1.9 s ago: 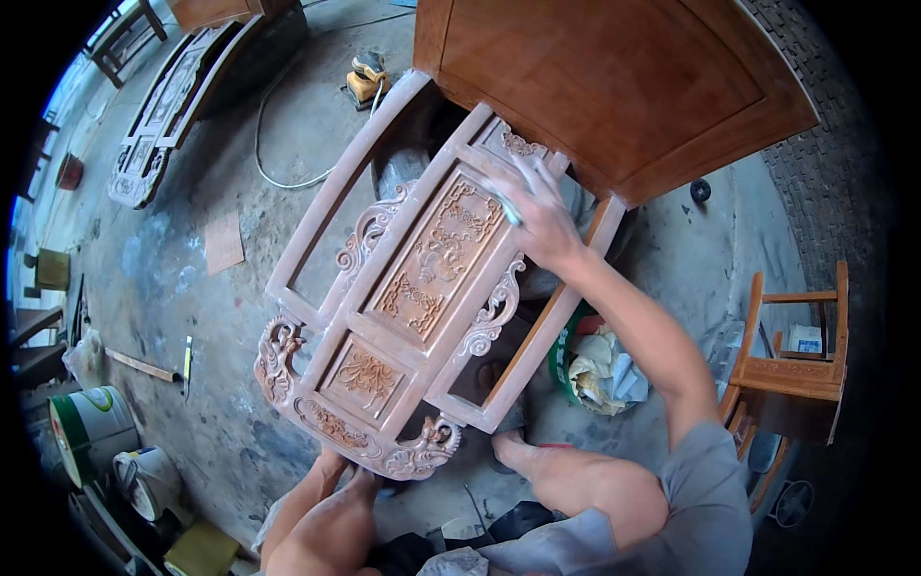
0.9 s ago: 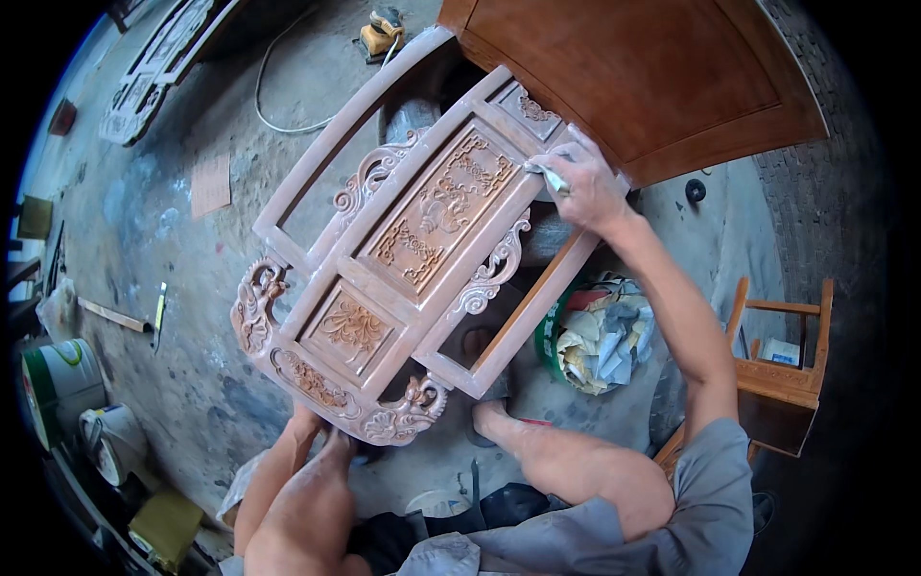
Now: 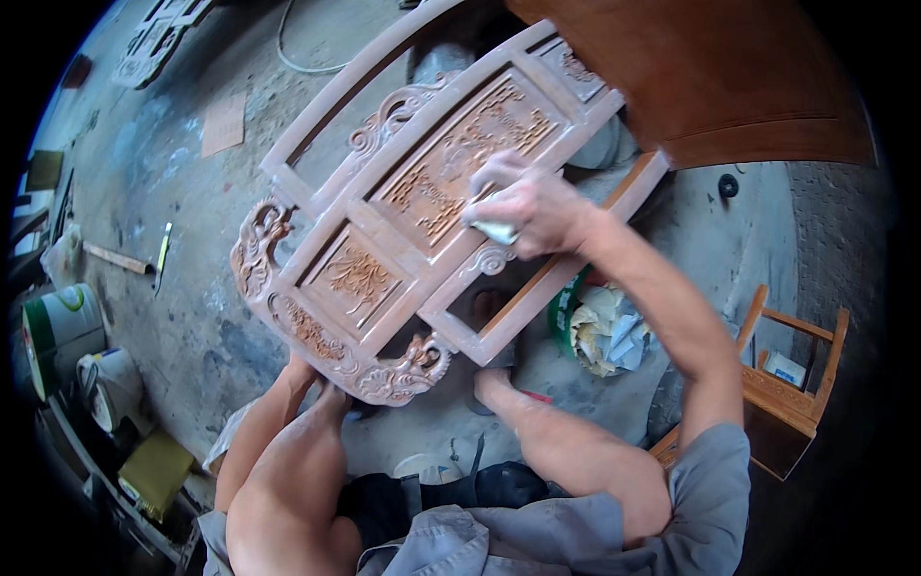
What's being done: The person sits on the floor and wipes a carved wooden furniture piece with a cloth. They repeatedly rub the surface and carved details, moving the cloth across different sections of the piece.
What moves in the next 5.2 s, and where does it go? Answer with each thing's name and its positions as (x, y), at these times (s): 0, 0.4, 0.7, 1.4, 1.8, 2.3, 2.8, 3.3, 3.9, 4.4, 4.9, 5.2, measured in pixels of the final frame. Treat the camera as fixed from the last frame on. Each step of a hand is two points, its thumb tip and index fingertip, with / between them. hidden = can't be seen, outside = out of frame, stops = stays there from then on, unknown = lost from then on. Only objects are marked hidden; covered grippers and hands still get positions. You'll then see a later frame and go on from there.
folded pale green sanding cloth: (494, 229) (492, 234) (472, 261) (458, 287) (456, 266) (410, 218) (493, 148) (505, 125) (537, 115) (545, 106) (568, 132) (575, 141)
left hand: (325, 514)/(355, 412) (327, 437)/(331, 358) (337, 333)/(331, 296) (347, 316)/(345, 295) (356, 314)/(349, 294) (342, 314)/(336, 299) (353, 313)/(348, 297) (351, 316)/(344, 297) (355, 311)/(353, 298) (344, 312)/(342, 297) (346, 312)/(343, 298) (352, 315)/(346, 301)
right hand: (501, 232)/(474, 225) (496, 238)/(470, 230) (483, 255)/(459, 245) (453, 293)/(435, 252) (467, 271)/(437, 234) (413, 209)/(387, 190) (493, 144)/(471, 113) (512, 121)/(494, 92) (538, 114)/(521, 85) (547, 110)/(528, 84) (568, 134)/(551, 104) (580, 144)/(562, 111)

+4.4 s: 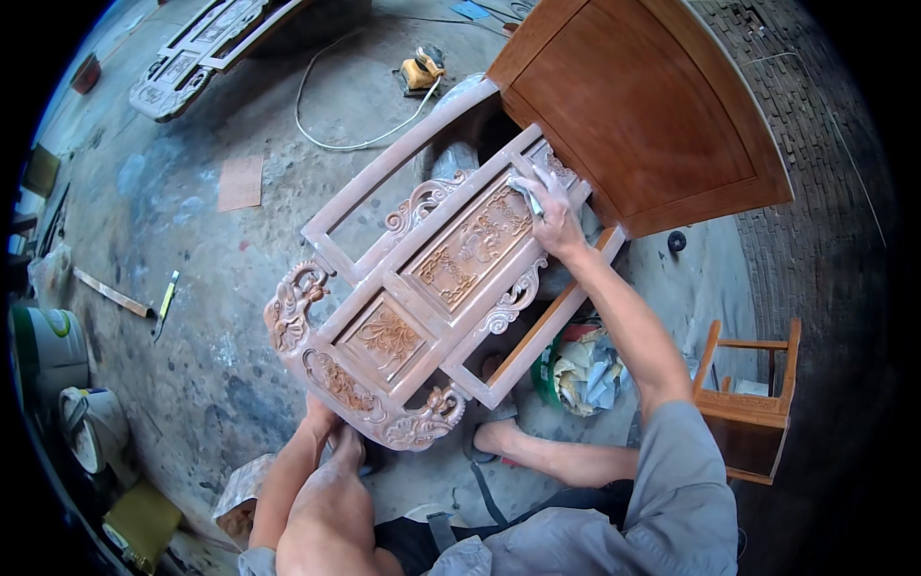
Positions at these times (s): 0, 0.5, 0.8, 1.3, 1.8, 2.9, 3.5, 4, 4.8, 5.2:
folded pale green sanding cloth: (530, 199) (547, 219) (553, 226) (524, 257) (528, 237) (512, 221) (512, 215) (491, 236) (527, 253) (510, 239)
right hand: (531, 201)/(517, 181) (546, 220)/(535, 197) (556, 228)/(543, 203) (530, 257)/(529, 218) (534, 241)/(517, 209) (515, 225)/(502, 196) (510, 216)/(494, 203) (484, 236)/(476, 220) (528, 252)/(516, 221) (516, 245)/(499, 212)

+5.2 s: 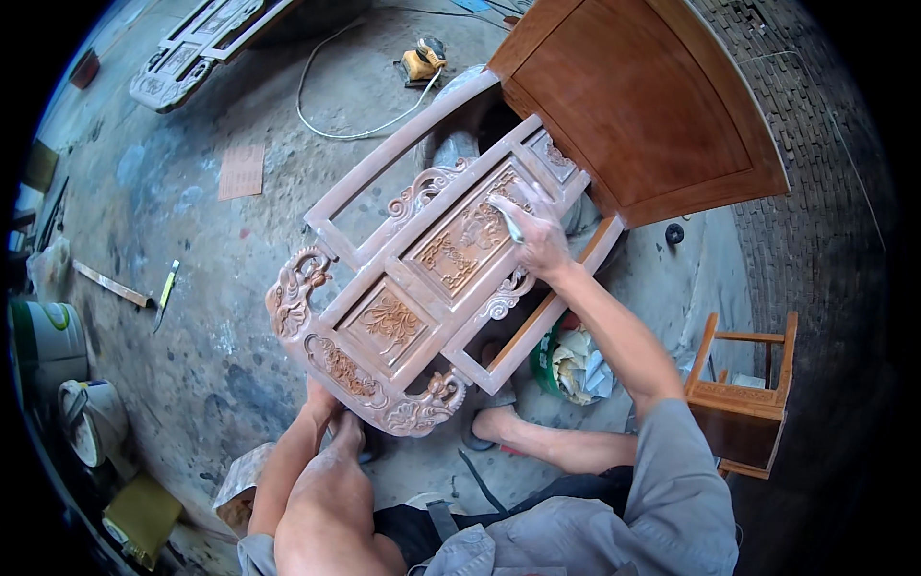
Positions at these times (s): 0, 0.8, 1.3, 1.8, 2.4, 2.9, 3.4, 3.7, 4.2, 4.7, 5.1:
folded pale green sanding cloth: (511, 225) (520, 251) (514, 248) (520, 250) (520, 249) (522, 246) (491, 244) (486, 274) (491, 260) (497, 282) (482, 280)
right hand: (516, 231)/(500, 198) (526, 258)/(514, 224) (521, 256)/(517, 219) (523, 251)/(509, 220) (517, 252)/(506, 217) (521, 248)/(501, 223) (497, 253)/(481, 220) (495, 275)/(482, 238) (501, 268)/(487, 224) (497, 288)/(475, 256) (484, 282)/(470, 248)

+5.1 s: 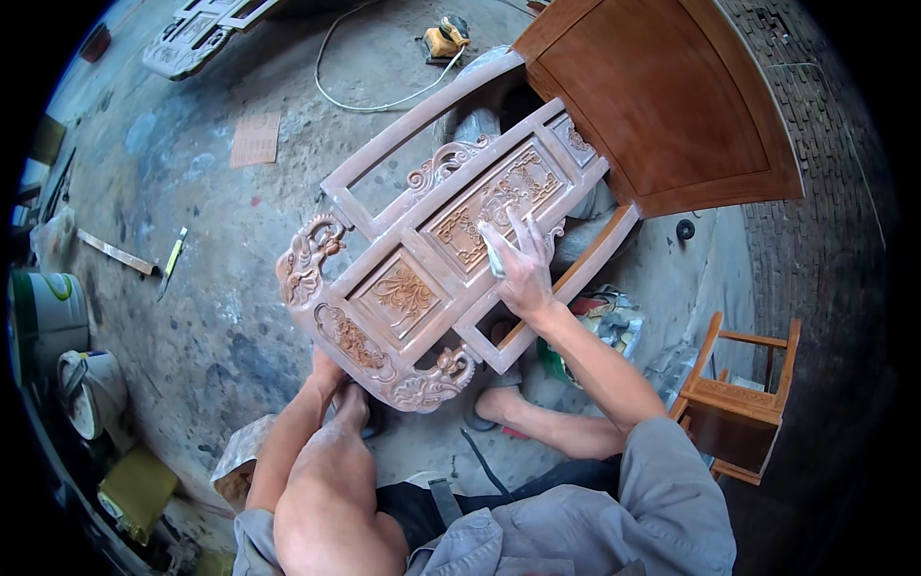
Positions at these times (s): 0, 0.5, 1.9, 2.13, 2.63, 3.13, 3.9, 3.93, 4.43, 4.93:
folded pale green sanding cloth: (494, 258) (488, 252) (482, 260) (474, 268) (480, 274) (508, 255) (459, 275) (460, 275) (447, 316) (423, 279)
right hand: (495, 259)/(483, 224) (497, 251)/(477, 218) (491, 266)/(475, 231) (486, 272)/(466, 238) (484, 276)/(463, 244) (508, 257)/(482, 243) (464, 282)/(449, 247) (465, 285)/(451, 249) (460, 328)/(440, 288) (431, 279)/(404, 254)

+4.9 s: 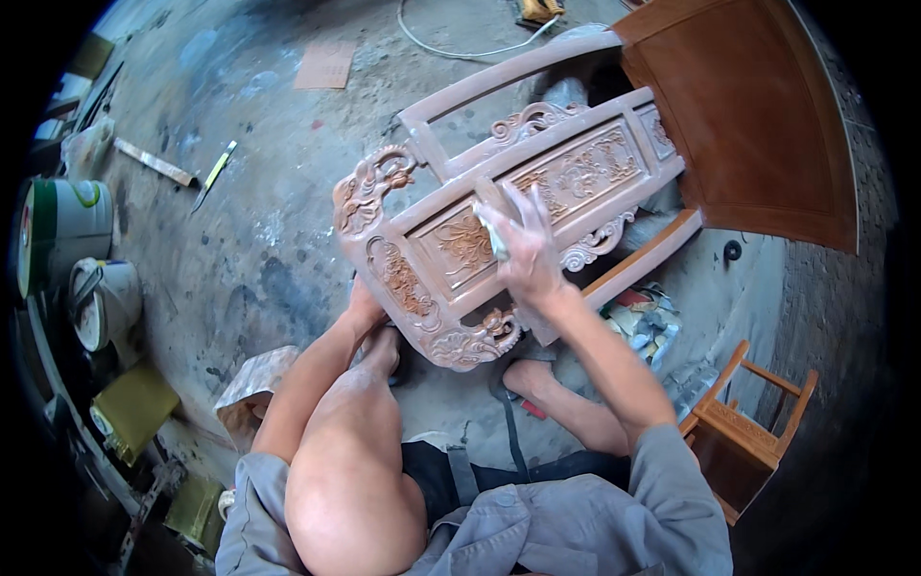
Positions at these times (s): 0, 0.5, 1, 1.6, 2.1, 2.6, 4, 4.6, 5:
folded pale green sanding cloth: (494, 235) (497, 214) (475, 314) (486, 306) (525, 287) (496, 297) (504, 288) (513, 292) (501, 268)
right hand: (501, 236)/(480, 204) (484, 219)/(465, 204) (492, 312)/(470, 293) (499, 294)/(484, 285) (519, 290)/(495, 270) (504, 292)/(474, 277) (502, 298)/(491, 257) (512, 295)/(499, 259) (506, 270)/(493, 237)

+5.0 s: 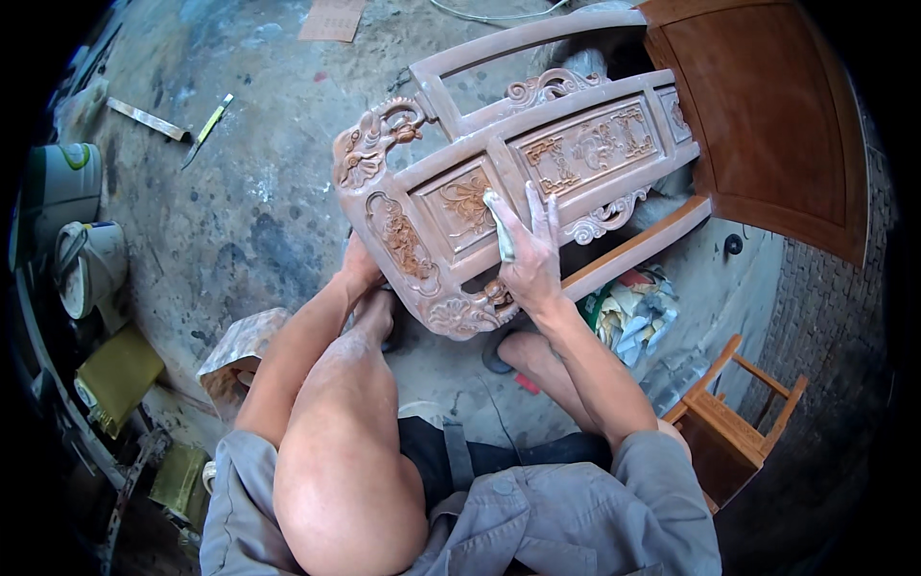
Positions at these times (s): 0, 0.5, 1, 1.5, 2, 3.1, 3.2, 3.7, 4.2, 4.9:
folded pale green sanding cloth: (502, 233) (489, 207) (490, 200) (491, 203) (510, 231) (490, 249) (482, 251) (448, 247) (448, 186) (474, 170)
right hand: (507, 236)/(496, 200) (502, 219)/(483, 175) (497, 191)/(466, 175) (498, 196)/(469, 173) (502, 223)/(479, 194) (493, 246)/(469, 212) (488, 248)/(466, 216) (459, 250)/(442, 198) (444, 203)/(437, 160) (474, 188)/(474, 135)

